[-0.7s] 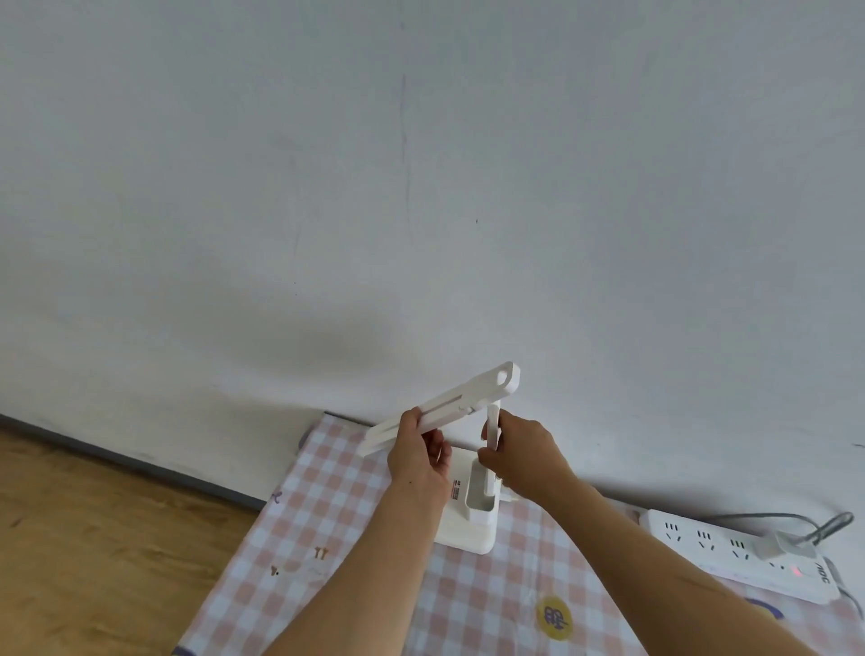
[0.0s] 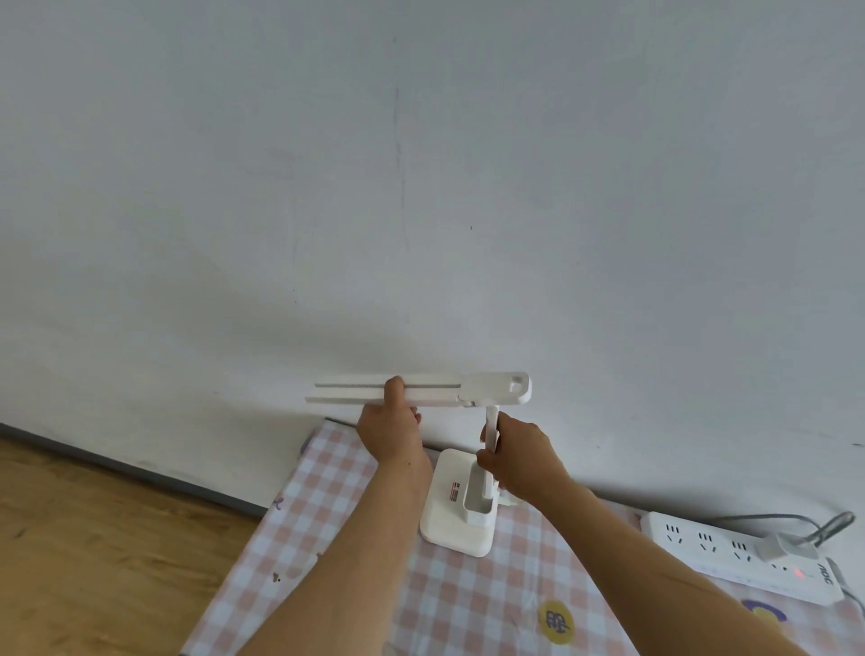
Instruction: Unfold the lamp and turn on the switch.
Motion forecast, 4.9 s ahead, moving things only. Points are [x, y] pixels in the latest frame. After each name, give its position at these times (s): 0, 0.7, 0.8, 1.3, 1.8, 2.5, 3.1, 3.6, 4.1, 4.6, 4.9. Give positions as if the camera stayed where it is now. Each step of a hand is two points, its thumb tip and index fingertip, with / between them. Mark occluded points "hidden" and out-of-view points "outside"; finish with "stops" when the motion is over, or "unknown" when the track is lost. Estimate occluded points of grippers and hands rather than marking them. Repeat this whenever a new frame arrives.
white folding desk lamp: [491, 426] [488, 428] [488, 427] [490, 432] [494, 437] [512, 442] stops
left hand: [399, 382]/[407, 404] [381, 353]/[397, 383] [389, 378]/[410, 399] [457, 510]/[462, 456] [458, 535]/[470, 455] [460, 536]/[468, 453] [456, 539]/[452, 454] [443, 546]/[441, 469] [446, 523]/[450, 474] [441, 513]/[449, 469] [443, 511]/[450, 468]
right hand: [485, 452]/[491, 443] [483, 452]/[490, 442] [481, 452]/[489, 442] [480, 451]/[487, 441] [481, 445]/[491, 445] [497, 453]/[501, 451] [500, 451]/[501, 445] [499, 453]/[504, 447] [539, 507]/[531, 467] [543, 515]/[531, 477] [539, 511]/[529, 476]

